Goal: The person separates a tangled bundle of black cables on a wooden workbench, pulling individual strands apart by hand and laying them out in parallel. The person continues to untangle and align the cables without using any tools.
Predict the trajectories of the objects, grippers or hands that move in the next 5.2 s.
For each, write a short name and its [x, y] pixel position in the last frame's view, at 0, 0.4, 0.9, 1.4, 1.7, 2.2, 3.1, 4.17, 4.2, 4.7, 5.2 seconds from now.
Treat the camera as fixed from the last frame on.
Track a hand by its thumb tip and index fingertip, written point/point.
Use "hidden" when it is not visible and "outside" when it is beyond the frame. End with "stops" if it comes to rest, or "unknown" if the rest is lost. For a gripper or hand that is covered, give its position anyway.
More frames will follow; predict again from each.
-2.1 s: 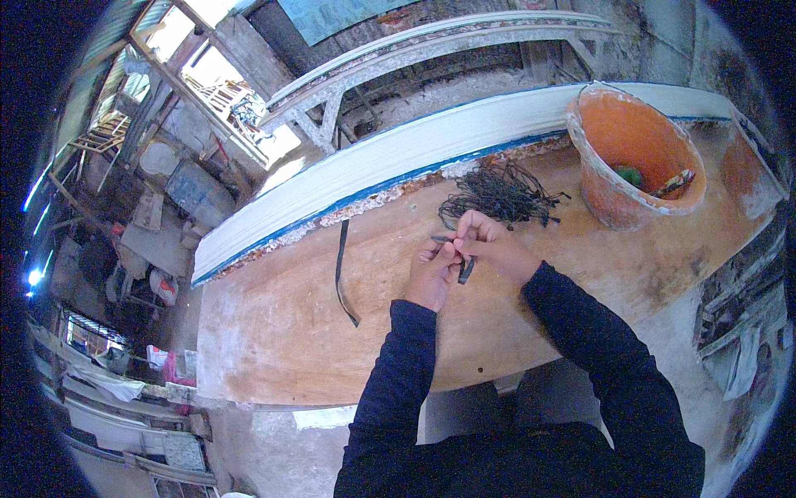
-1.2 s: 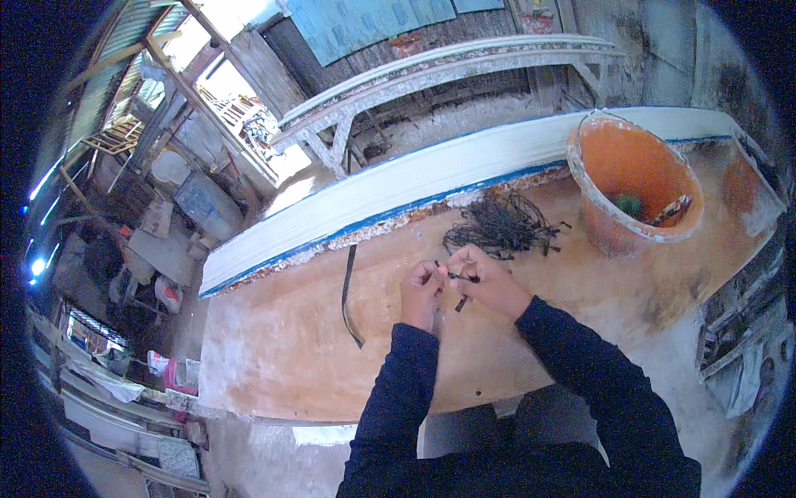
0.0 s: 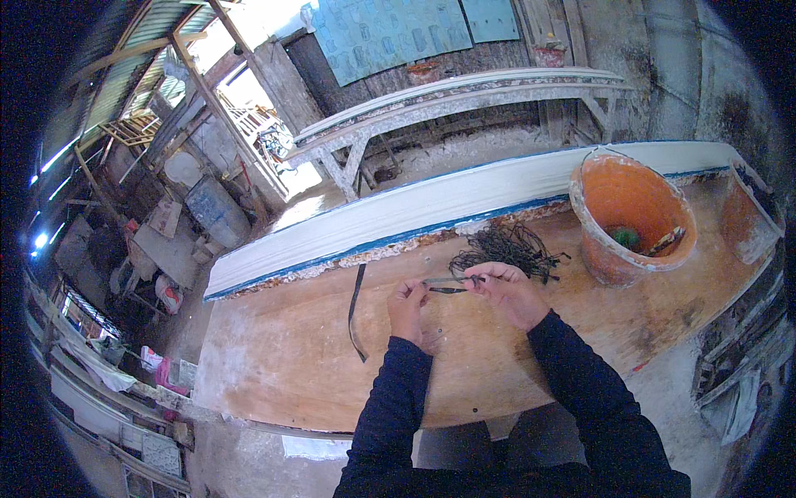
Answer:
short black plastic strip split into strands: [448, 286] [461, 292] [474, 284] [431, 305] [444, 297] [478, 295] [450, 296] [440, 296] [439, 301] [457, 297] [488, 297]
left hand: [424, 282]/[425, 285] [455, 297]/[449, 304] [466, 307]/[459, 304] [410, 281]/[411, 277] [425, 287]/[427, 284] [469, 324]/[463, 321] [432, 289]/[433, 288] [423, 285]/[421, 285] [422, 285]/[421, 284] [452, 301]/[443, 301] [478, 329]/[473, 323]
right hand: [484, 280]/[470, 271] [474, 282]/[477, 266] [493, 258]/[493, 250] [455, 333]/[450, 331] [463, 323]/[462, 316] [493, 268]/[491, 263] [469, 308]/[469, 302] [469, 314]/[463, 312] [466, 322]/[459, 320] [473, 299]/[478, 295] [498, 261]/[493, 256]

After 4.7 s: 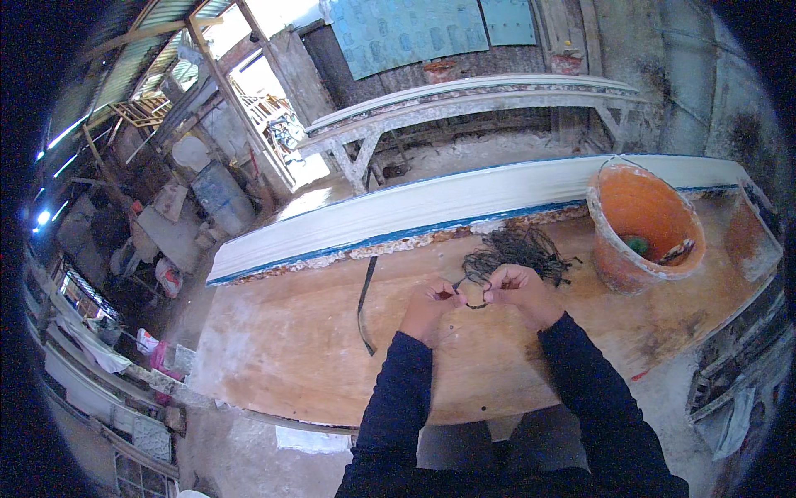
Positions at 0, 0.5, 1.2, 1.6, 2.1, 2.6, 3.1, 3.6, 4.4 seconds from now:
short black plastic strip split into strands: [471, 294] [501, 295] [458, 293] [466, 301] [465, 312] [467, 308] [504, 298] [481, 271] [468, 308]
left hand: [465, 298]/[456, 298] [491, 327]/[486, 321] [437, 279]/[437, 278] [448, 283]/[446, 284] [456, 289]/[456, 291] [464, 292]/[462, 294] [497, 323]/[497, 321] [457, 284]/[450, 291] [460, 292]/[460, 293]
right hand: [488, 297]/[493, 293] [513, 261]/[509, 256] [484, 313]/[477, 311] [482, 327]/[479, 323] [470, 346]/[472, 342] [468, 330]/[476, 326] [508, 268]/[514, 272] [508, 266]/[510, 262] [472, 330]/[477, 326]

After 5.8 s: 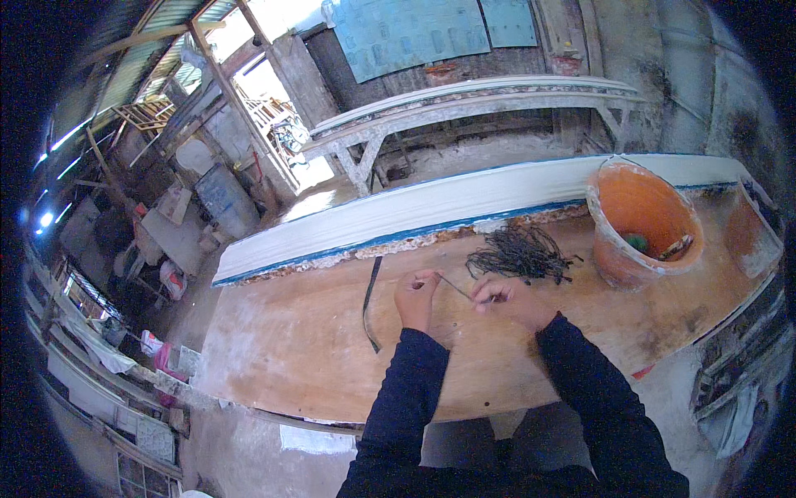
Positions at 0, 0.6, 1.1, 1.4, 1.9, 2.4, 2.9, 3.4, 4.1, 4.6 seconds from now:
short black plastic strip split into strands: [456, 288] [457, 307] [498, 290] [508, 290] [505, 283] [460, 277] [446, 292] [516, 268] [528, 261] hidden
long flat black plastic strip: [366, 306] [366, 306] [366, 306] [366, 306] [366, 306] [366, 306] [366, 306] [364, 298] [366, 300] [447, 301]
left hand: [438, 275]/[434, 279] [448, 283]/[449, 282] [487, 308]/[486, 305] [506, 323]/[501, 323] [492, 310]/[489, 315] [428, 275]/[430, 277] [417, 269]/[418, 273] [371, 287]/[358, 279] [367, 299]/[359, 290] [441, 311]/[447, 297]
right hand: [480, 308]/[476, 305] [468, 335]/[468, 332] [507, 272]/[508, 269] [512, 266]/[505, 260] [513, 261]/[513, 257] [492, 281]/[498, 280] [470, 312]/[478, 309] [512, 262]/[515, 264] [527, 255]/[529, 253] [492, 279]/[494, 278]

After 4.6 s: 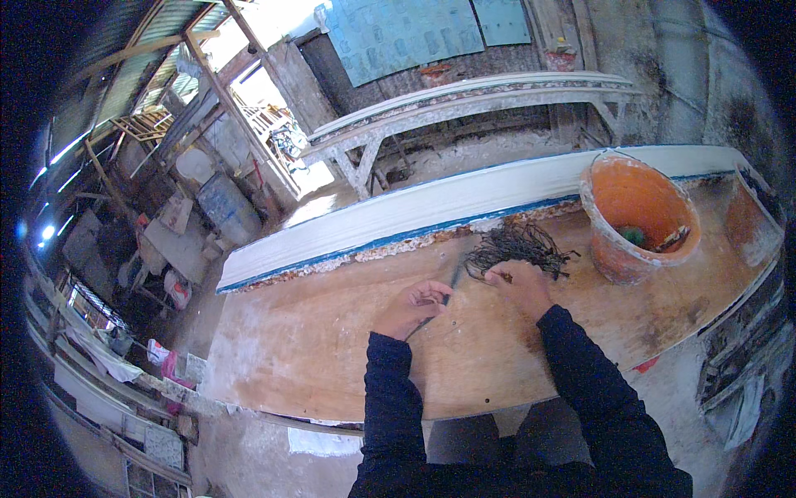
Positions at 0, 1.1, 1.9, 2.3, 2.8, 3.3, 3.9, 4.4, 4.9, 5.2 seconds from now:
long flat black plastic strip: [445, 300] [478, 286] stops
left hand: [441, 310]/[446, 296] [476, 299]/[471, 294] [459, 283]/[467, 289] [467, 287]/[466, 293] stops
right hand: [491, 277]/[493, 276] [481, 288]/[478, 285] [478, 298]/[484, 294] [476, 299]/[484, 292] [476, 300]/[482, 292] [480, 295]/[483, 286] [478, 298]/[483, 291] [478, 298]/[480, 291] [478, 295]/[486, 292] [478, 292]/[487, 291]

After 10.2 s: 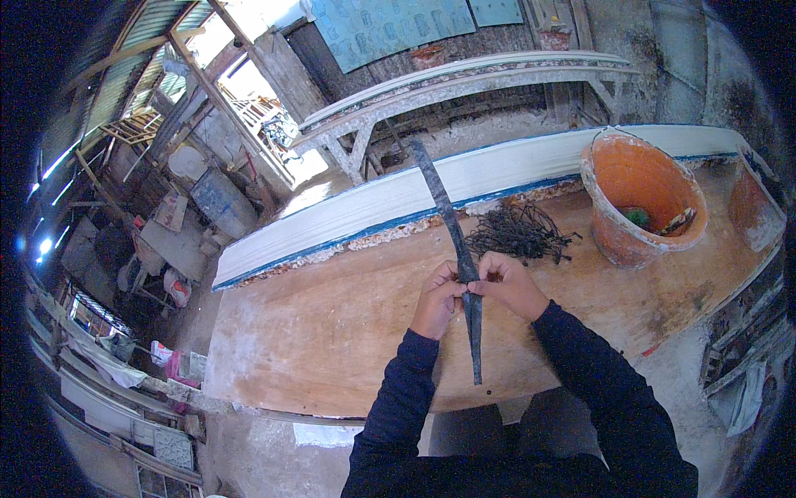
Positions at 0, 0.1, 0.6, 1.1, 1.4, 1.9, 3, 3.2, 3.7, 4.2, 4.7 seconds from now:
right hand: [471, 288]/[484, 283] [471, 287]/[486, 283] [475, 286]/[488, 280] [476, 285]/[479, 276] [478, 273]/[475, 272] [475, 281]/[481, 278] [475, 283]/[478, 275] [480, 272]/[485, 265] [476, 286]/[479, 270] stops

